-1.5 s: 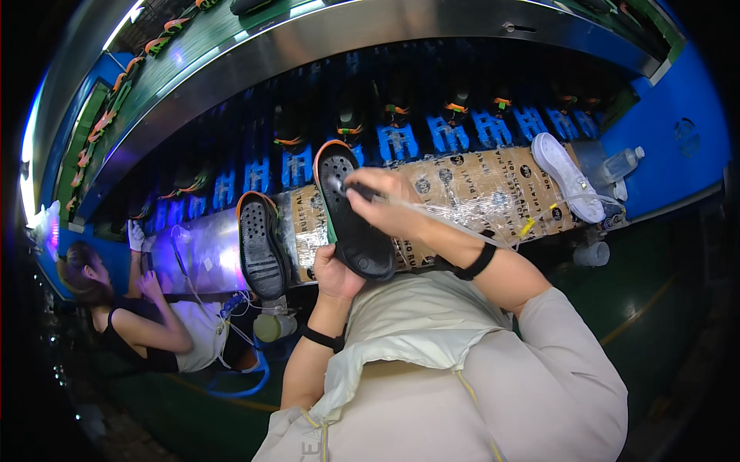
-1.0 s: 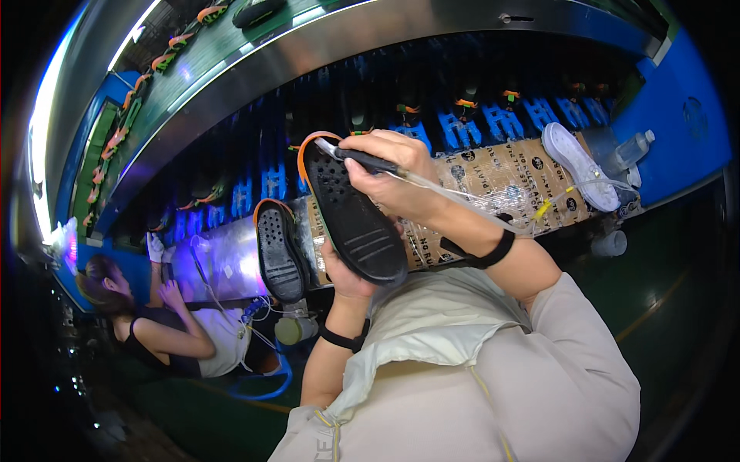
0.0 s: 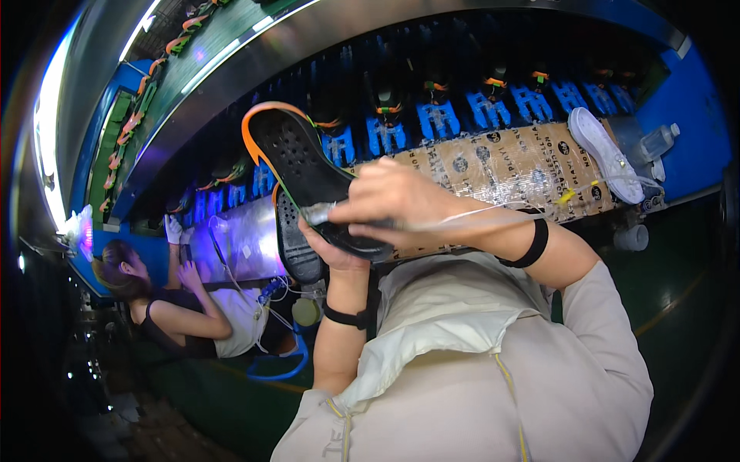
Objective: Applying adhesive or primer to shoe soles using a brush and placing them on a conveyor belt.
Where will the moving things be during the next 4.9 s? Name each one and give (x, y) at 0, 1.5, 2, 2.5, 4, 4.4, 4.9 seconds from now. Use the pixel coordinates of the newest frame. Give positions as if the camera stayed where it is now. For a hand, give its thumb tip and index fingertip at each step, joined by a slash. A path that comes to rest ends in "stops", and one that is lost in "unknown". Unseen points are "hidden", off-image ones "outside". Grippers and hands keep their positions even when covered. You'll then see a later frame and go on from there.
black-handled glue brush with feed tube: (353, 217) (413, 232) (442, 198) (457, 167) (497, 151) (443, 169) (459, 224)
black shoe sole with orange and green trim: (310, 179) (354, 166) (340, 219) (326, 231) stops
black shoe sole with orange and green trim: hidden hidden hidden hidden (180, 153) (348, 204) (435, 262)
left hand: (294, 220)/(328, 179) (304, 176)/(352, 161) (314, 276)/(346, 261) (151, 144)/(149, 140) (188, 143)/(197, 126) (345, 211)/(362, 181) (389, 267)/(432, 238)
right hand: (359, 237)/(342, 223) (417, 255)/(394, 237) (449, 209)/(434, 194) (460, 178)/(451, 163) (493, 155)/(485, 148) (443, 175)/(428, 166) (452, 235)/(440, 224)

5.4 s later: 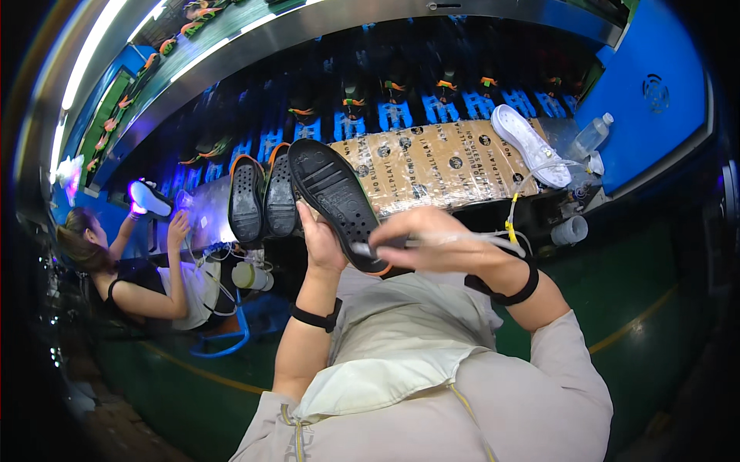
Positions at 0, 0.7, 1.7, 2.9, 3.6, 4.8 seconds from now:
black-handled glue brush with feed tube: (399, 246) (338, 118) (305, 43) (320, 91) (356, 123) (239, 31)
black shoe sole with orange and green trim: (339, 206) (323, 138) (225, 35) (292, 74) (336, 197) (256, 95)
left hand: (300, 201)/(344, 183) (286, 136)/(325, 118) (178, 49)/(258, 13) (257, 56)/(293, 74) (315, 210)/(342, 195) (228, 117)/(262, 86)
right hand: (385, 249)/(376, 235) (336, 120)/(323, 109) (304, 55)/(281, 49) (319, 105)/(296, 101) (343, 127)/(347, 130) (235, 39)/(224, 26)

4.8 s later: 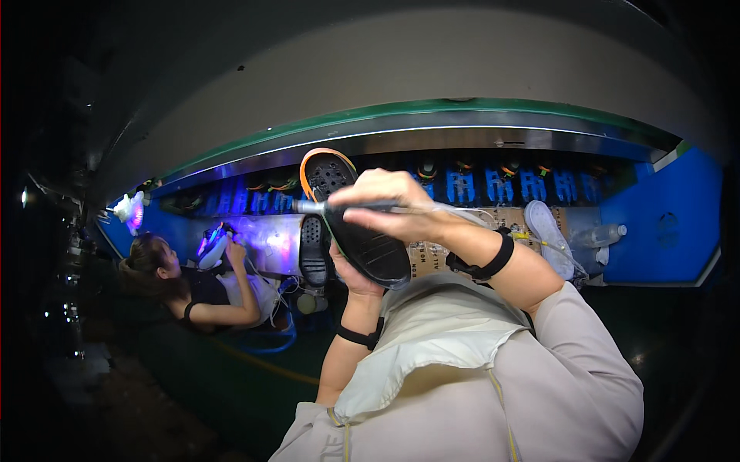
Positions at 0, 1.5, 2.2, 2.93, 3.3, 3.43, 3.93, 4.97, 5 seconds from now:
black-handled glue brush with feed tube: (353, 207) (384, 259) (404, 273) (438, 191) (439, 168) (443, 171) (460, 168) (533, 167) (537, 166)
black shoe sole with orange and green trim: (353, 219) (294, 195) (370, 195) (363, 224) (383, 231) (387, 234) (402, 228) (463, 225) (468, 224)
left hand: (331, 237)/(356, 210) (271, 232)/(322, 191) (327, 190)/(362, 184) (334, 240)/(354, 215) (350, 256)/(364, 227) (354, 261)/(364, 231) (365, 271)/(368, 235) (411, 253)/(422, 217) (413, 254)/(426, 219)
right hand: (350, 213)/(337, 196) (394, 284)/(376, 275) (412, 281)/(378, 277) (437, 219)/(423, 192) (425, 196)/(423, 147) (428, 198)/(427, 151) (448, 197)/(445, 147) (508, 208)/(529, 139) (517, 206)/(532, 139)

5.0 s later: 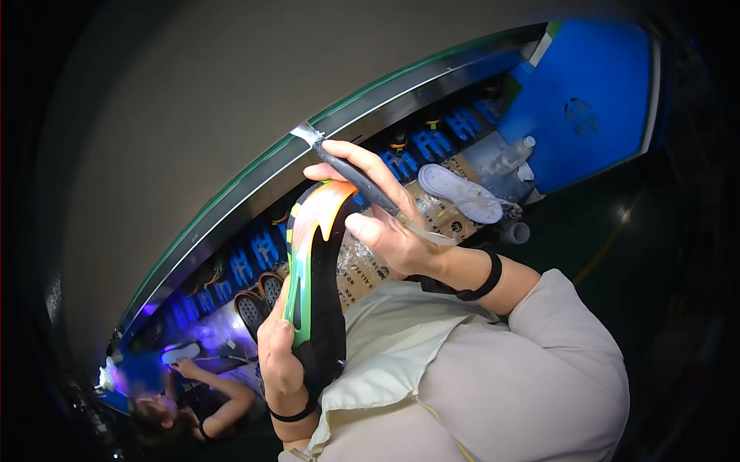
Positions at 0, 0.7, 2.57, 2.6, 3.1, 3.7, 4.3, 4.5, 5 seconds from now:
black-handled glue brush with feed tube: (349, 173) (378, 152) (374, 154) (373, 154) (380, 177) (409, 206) (409, 219) (407, 217) (402, 210)
black shoe sole with orange and green trim: (316, 271) (346, 247) (345, 247) (344, 248) (311, 285) (285, 323) (299, 305) (299, 301) (288, 331)
left hand: (287, 323)/(294, 274) (326, 292)/(327, 247) (327, 298)/(318, 253) (328, 298)/(319, 255) (287, 330)/(294, 288) (259, 355)/(292, 315) (292, 356)/(280, 316) (294, 356)/(282, 317) (264, 356)/(290, 322)
right hand: (348, 231)/(332, 146) (351, 204)/(359, 123) (373, 220)/(354, 129) (366, 219)/(353, 131) (386, 222)/(369, 158) (416, 205)/(410, 205) (405, 239)/(405, 245) (412, 224)/(407, 236) (414, 209)/(410, 206)

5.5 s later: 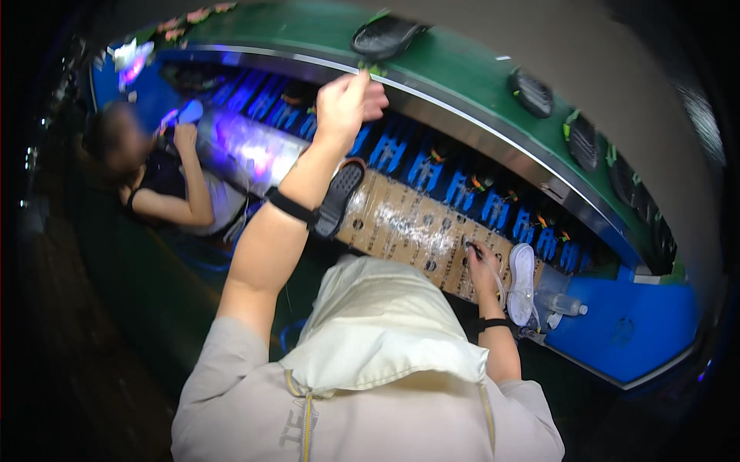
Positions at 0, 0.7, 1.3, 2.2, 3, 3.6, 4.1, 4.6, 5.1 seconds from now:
black-handled glue brush with feed tube: (476, 251) (494, 226) (484, 224) (487, 244) (488, 261) (498, 242) (506, 223) (510, 216) (476, 163)
black shoe sole with orange and green trim: hidden hidden hidden hidden hidden hidden (273, 44) (382, 169) (442, 198)
left hand: (365, 69)/(369, 70) (311, 64)/(307, 55) (297, 118)/(295, 109) (306, 12)/outside (286, 29)/(279, 16) (232, 53)/(225, 49) (268, 25)/(261, 20) (369, 155)/(390, 145) (399, 160)/(442, 157)
right hand: (473, 249)/(476, 244) (497, 229)/(496, 224) (484, 224)/(483, 216) (489, 247)/(489, 241) (490, 265)/(492, 258) (499, 249)/(502, 247) (512, 227)/(511, 216) (512, 218)/(510, 209) (472, 164)/(472, 156)

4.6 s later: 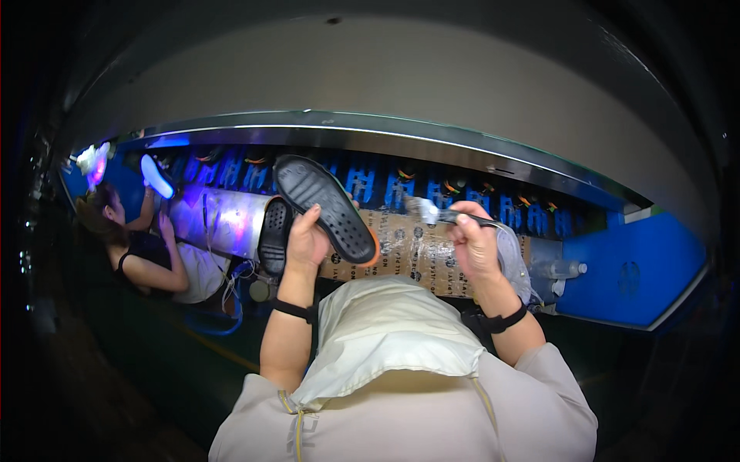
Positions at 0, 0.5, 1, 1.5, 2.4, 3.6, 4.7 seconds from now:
black-handled glue brush with feed tube: (453, 216) (402, 180) (420, 230) (389, 212) (387, 229) (399, 249) (385, 209)
black shoe sole with orange and green trim: (327, 210) (388, 220) (370, 204) (375, 223) (313, 193) (404, 175) (351, 237)
left hand: (311, 202)/(330, 186) (338, 199)/(377, 182) (329, 190)/(364, 174) (324, 206)/(364, 186) (259, 185)/(322, 155) (414, 128)/(416, 164) (329, 248)/(362, 238)
right hand: (455, 218)/(452, 210) (397, 183)/(397, 175) (413, 238)/(410, 225) (400, 209)/(386, 193) (379, 259)/(368, 242) (396, 258)/(377, 244) (373, 211)/(373, 206)

